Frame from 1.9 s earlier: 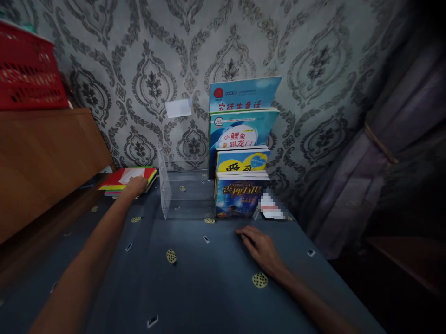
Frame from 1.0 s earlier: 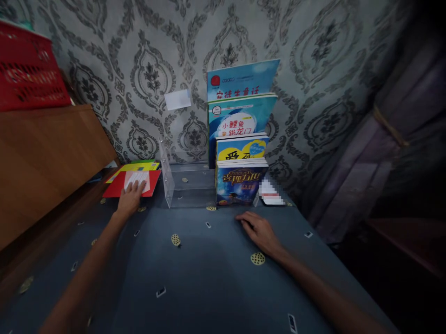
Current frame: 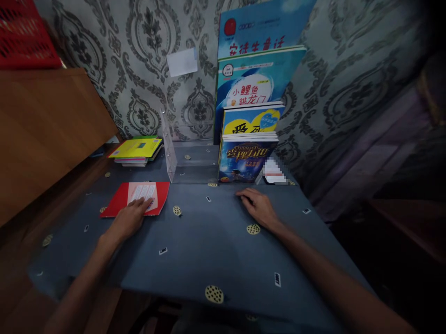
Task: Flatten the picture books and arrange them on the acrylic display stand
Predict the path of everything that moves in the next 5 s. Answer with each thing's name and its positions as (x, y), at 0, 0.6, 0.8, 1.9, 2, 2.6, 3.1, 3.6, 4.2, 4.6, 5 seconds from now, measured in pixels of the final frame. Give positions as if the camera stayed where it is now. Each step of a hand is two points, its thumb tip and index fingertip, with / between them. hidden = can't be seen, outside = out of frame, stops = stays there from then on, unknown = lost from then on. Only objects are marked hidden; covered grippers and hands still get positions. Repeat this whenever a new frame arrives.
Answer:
red picture book: (137, 199) (177, 220) (195, 228) (197, 227) (197, 227) (196, 226) (200, 222) (202, 224) (200, 223) (199, 221) (201, 224)
left hand: (138, 213)/(151, 200) (190, 244)/(197, 224) (216, 263)/(216, 235) (172, 210)/(173, 200) (172, 210)/(173, 200) (172, 210)/(173, 200) (176, 207)/(176, 198) (187, 213)/(192, 199) (173, 203)/(181, 195) (172, 197)/(176, 185) (168, 192)/(170, 180)
right hand: (242, 198)/(234, 197) (241, 198)/(232, 198) (230, 207)/(220, 205) (177, 236)/(176, 214) (183, 232)/(183, 211) (217, 263)/(213, 219) (224, 258)/(218, 224) (194, 220)/(191, 205) (199, 233)/(191, 227) (167, 235)/(161, 229) (179, 204)/(176, 200)

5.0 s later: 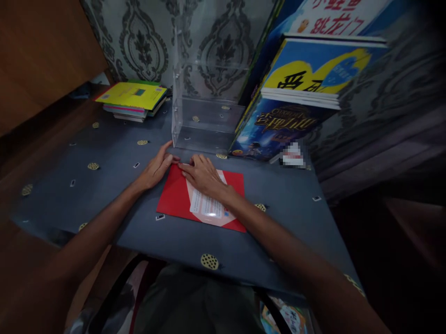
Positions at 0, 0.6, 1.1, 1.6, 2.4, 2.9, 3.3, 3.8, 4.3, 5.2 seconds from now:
red picture book: (203, 195) (204, 194) (206, 194) (206, 195) (202, 193) (205, 194) (210, 200) (219, 170) (208, 189) (203, 194)
left hand: (171, 155)/(173, 141) (193, 183)/(197, 178) (245, 212)/(251, 203) (217, 231)/(233, 198) (211, 217)/(216, 210) (211, 219)/(216, 215) (209, 224)/(212, 223) (194, 158)/(181, 178) (189, 169)/(183, 175) (184, 171)/(188, 166)
right hand: (182, 171)/(177, 165) (230, 173)/(222, 169) (239, 167)/(229, 162) (234, 167)/(226, 166) (225, 181)/(219, 174) (227, 181)/(220, 181) (235, 181)/(225, 187) (262, 176)/(235, 180) (230, 188)/(223, 184) (192, 172)/(186, 163)

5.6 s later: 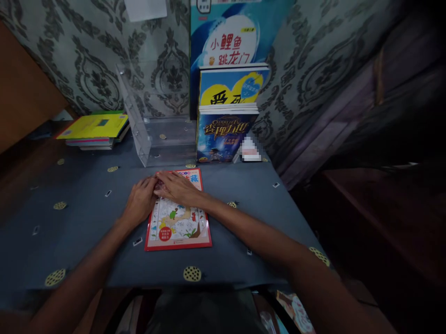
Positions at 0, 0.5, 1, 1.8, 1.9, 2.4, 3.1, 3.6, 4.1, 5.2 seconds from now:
left hand: (156, 189)/(161, 181) (161, 186)/(162, 181) (194, 215)/(205, 209) (170, 186)/(178, 183) (170, 187)/(179, 183) (171, 187)/(178, 183) (171, 187)/(178, 182) (164, 182)/(166, 175) (156, 178)/(152, 168) (170, 185)/(167, 177)
right hand: (154, 191)/(155, 176) (200, 177)/(190, 171) (198, 180)/(191, 170) (167, 230)/(159, 231) (153, 254)/(143, 260) (176, 274)/(165, 283) (185, 195)/(178, 184) (186, 195)/(189, 178) (186, 196)/(191, 177) (178, 223)/(177, 197)

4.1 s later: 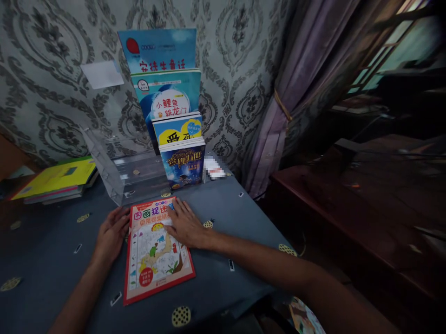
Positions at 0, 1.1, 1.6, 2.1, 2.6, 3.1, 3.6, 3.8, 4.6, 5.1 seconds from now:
red picture book: (157, 244) (156, 243) (156, 243) (156, 240) (154, 242) (151, 236) (148, 237) (144, 230) (148, 219) (144, 215)
left hand: (131, 217)/(126, 207) (145, 221)/(142, 213) (143, 220)/(141, 212) (144, 221)/(141, 213) (142, 221)/(139, 211) (137, 218)/(135, 208) (135, 227)/(139, 212) (132, 223)/(136, 205) (126, 222)/(130, 216) (114, 216)/(119, 221)
right hand: (163, 227)/(166, 207) (158, 259)/(155, 232) (162, 243)/(157, 221) (168, 231)/(164, 213) (166, 234)/(170, 203) (168, 222)/(168, 217) (170, 220)/(172, 219) (172, 214)/(170, 214) (175, 210)/(177, 216) (168, 188)/(170, 196)

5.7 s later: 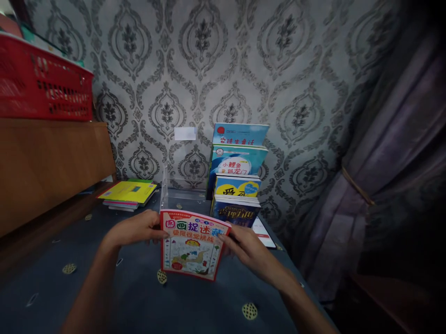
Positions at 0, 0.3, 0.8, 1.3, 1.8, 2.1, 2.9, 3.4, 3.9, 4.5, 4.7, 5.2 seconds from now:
red picture book: (192, 248) (189, 228) (188, 129) (182, 140) (184, 142) (186, 147) stops
left hand: (172, 238)/(165, 243) (168, 217)/(167, 220) unknown
right hand: (218, 234)/(219, 244) (213, 215)/(216, 225) (217, 121)/(212, 119) (206, 129)/(202, 126) (206, 130)/(202, 123) (209, 125)/(204, 115) (208, 131)/(203, 131) (206, 131)/(203, 134) (206, 133)/(202, 136) (204, 130)/(201, 133) (203, 128)/(199, 131) (207, 134)/(202, 130)

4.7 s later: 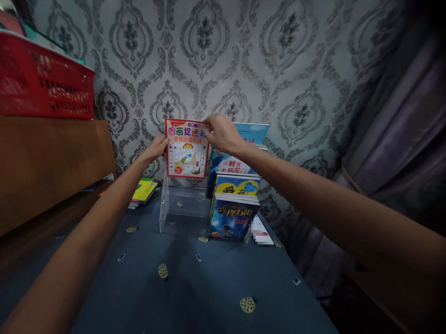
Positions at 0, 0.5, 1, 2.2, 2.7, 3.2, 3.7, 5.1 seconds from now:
yellow picture book: (141, 190) (141, 190) (141, 190) (136, 189) (140, 192) (130, 201) (122, 218) (151, 273)
left hand: (169, 140)/(173, 144) (169, 141)/(170, 147) (165, 148)/(166, 153) (145, 201)/(143, 195) (142, 205)/(142, 201) (134, 223)/(137, 215) (125, 244)/(131, 237) (167, 319)/(173, 303)
right hand: (204, 127)/(200, 130) (207, 133)/(203, 129) (202, 163)/(195, 162) (181, 273)/(174, 270) (182, 272)/(175, 270) (183, 272)/(175, 271) (182, 272)/(174, 272) (178, 274)/(172, 270)

